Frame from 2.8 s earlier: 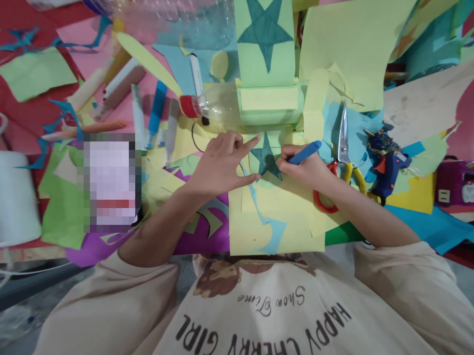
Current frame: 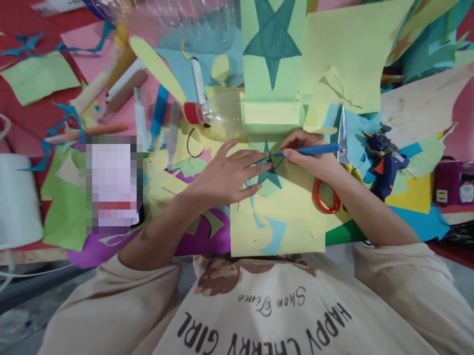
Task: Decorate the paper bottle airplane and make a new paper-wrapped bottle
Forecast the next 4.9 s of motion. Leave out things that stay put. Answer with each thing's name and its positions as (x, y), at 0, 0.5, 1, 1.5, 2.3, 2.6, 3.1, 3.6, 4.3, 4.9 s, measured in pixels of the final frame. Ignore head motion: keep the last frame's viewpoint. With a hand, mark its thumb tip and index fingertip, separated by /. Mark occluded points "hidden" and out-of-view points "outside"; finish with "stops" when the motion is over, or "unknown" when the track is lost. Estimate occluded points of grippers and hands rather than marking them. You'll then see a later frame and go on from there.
right hand: (279, 152)/(283, 154) (272, 158)/(283, 159) (274, 156)/(285, 159) (277, 154)/(287, 158) (280, 153)/(289, 157) (281, 155)/(290, 159) (282, 154)/(292, 158) (282, 154)/(292, 157) (284, 154)/(295, 158) (287, 153)/(296, 156)

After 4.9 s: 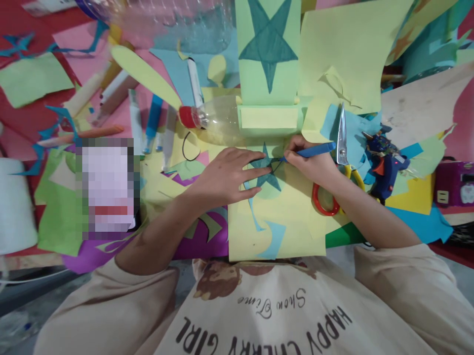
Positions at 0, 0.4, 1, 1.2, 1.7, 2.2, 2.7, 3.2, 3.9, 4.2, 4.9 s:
blue marker: (311, 151) (312, 150) (312, 150) (312, 150) (313, 149) (315, 149) (315, 148) (304, 158) stops
right hand: (286, 154)/(295, 158) (287, 155)/(297, 158) (288, 153)/(298, 158) (287, 155)/(296, 159) (289, 155)/(299, 159) (290, 154)/(301, 158) (292, 153)/(303, 157) (278, 159)/(287, 166) stops

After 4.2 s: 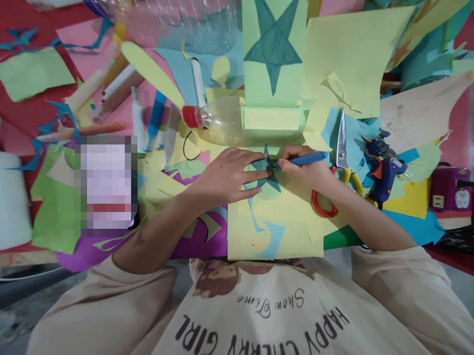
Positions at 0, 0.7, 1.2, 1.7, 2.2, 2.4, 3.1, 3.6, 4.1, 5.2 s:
blue marker: (303, 160) (305, 159) (305, 158) (306, 157) (306, 156) (308, 155) (308, 155) (308, 155) stops
right hand: (276, 162)/(286, 168) (278, 160)/(287, 166) (279, 158)/(288, 165) (280, 160)/(291, 165) (282, 159)/(292, 164) (282, 159)/(291, 165) (283, 156)/(293, 163) (284, 158)/(294, 163) (286, 160)/(296, 164) (290, 158)/(300, 162)

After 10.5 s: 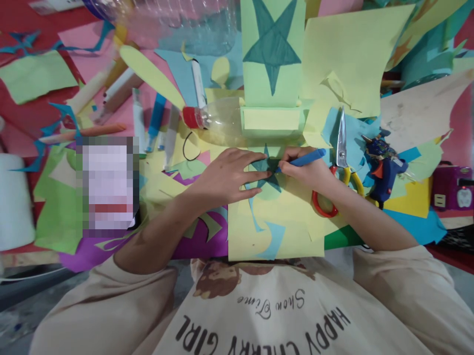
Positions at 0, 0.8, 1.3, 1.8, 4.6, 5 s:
blue marker: (304, 160) (307, 157) (369, 170) (337, 123) (357, 145) (311, 124)
paper-wrapped bottle airplane with star wings: (267, 120) (267, 120) (267, 120) (266, 111) (283, 138) (278, 141)
left hand: (260, 186)/(268, 176) (261, 185)/(268, 176) (249, 157)/(258, 158) (242, 149)/(248, 154) (248, 156)/(236, 125) (244, 154)/(236, 128)
right hand: (280, 164)/(288, 171) (281, 162)/(290, 170) (367, 163)/(334, 139) (305, 133)/(314, 98) (317, 130)/(318, 138) (262, 120)/(283, 133)

